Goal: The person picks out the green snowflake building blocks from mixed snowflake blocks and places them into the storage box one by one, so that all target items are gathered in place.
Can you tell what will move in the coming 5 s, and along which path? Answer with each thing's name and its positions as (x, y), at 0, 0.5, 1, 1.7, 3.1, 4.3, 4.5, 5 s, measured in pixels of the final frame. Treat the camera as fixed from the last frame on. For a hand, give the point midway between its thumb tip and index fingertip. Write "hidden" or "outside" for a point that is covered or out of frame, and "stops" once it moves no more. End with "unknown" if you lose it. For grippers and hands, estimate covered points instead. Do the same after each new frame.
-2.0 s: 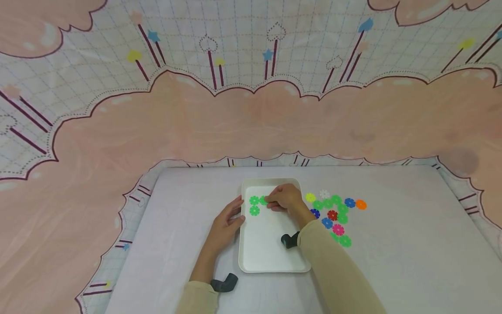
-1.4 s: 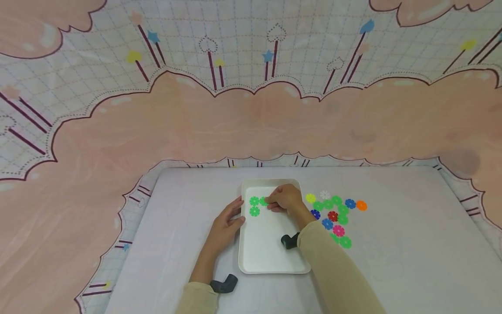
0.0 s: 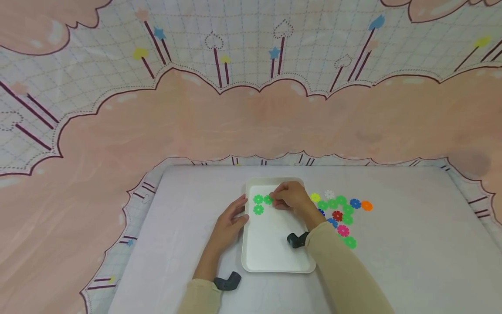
green snowflake block: (347, 220) (347, 220) (347, 220) (347, 220) (349, 219) (348, 213) (347, 212) (339, 210)
right hand: (266, 195) (278, 186) (317, 194) (339, 213) (342, 218) (343, 208) (342, 208) (333, 207)

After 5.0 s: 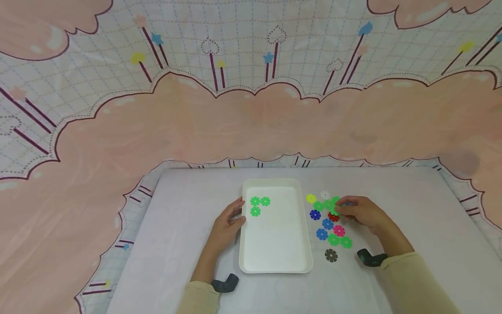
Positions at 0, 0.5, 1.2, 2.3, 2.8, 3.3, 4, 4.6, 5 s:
green snowflake block: (334, 210) (317, 207) (289, 204) (260, 215) (258, 220) stops
right hand: (329, 208) (311, 204) (283, 202) (257, 211) (255, 216) stops

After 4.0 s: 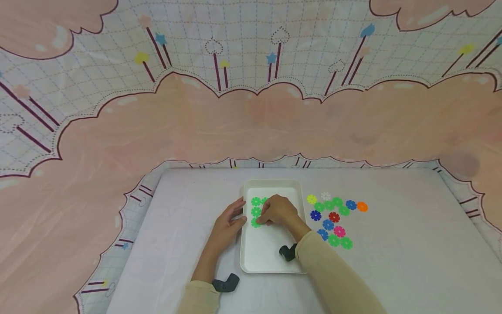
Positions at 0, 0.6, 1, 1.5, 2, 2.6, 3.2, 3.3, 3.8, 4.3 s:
right hand: (255, 219) (255, 219) (255, 219) (255, 218) (257, 212) (285, 205) (322, 214) (327, 217) (339, 234) (340, 238)

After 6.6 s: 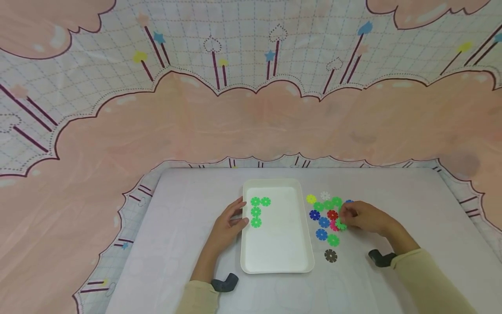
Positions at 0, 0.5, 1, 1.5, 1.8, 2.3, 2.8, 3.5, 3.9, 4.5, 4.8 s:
green snowflake block: (341, 224) (330, 215) (314, 208) (295, 203) (284, 202) (270, 206) (267, 209) stops
right hand: (334, 221) (322, 214) (307, 206) (289, 201) (278, 201) (266, 204) (264, 207) stops

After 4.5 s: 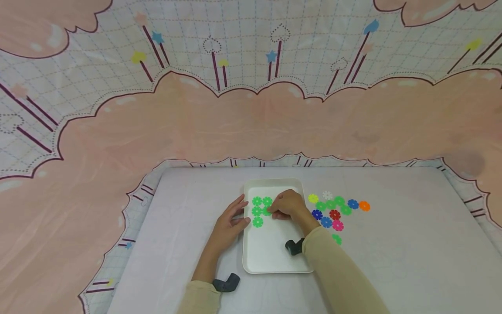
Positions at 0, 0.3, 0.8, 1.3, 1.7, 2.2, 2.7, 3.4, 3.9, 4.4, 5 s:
right hand: (266, 209) (266, 209) (266, 209) (266, 209) (267, 203) (294, 205) (320, 225) (329, 238) (327, 241) (328, 239) (330, 236)

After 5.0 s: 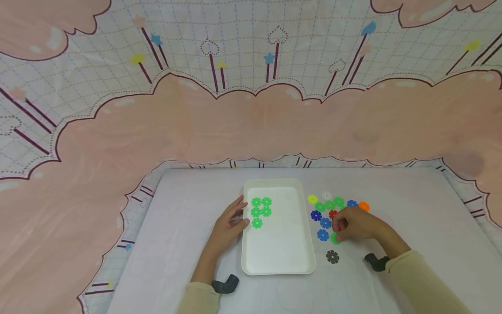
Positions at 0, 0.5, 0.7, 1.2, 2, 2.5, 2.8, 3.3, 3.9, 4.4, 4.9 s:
green snowflake block: (335, 238) (334, 233) (333, 232) (327, 225) (311, 212) (294, 207) (283, 209) (270, 217) (269, 222) stops
right hand: (329, 236) (328, 231) (327, 229) (319, 221) (304, 210) (288, 204) (278, 207) (267, 215) (266, 219) stops

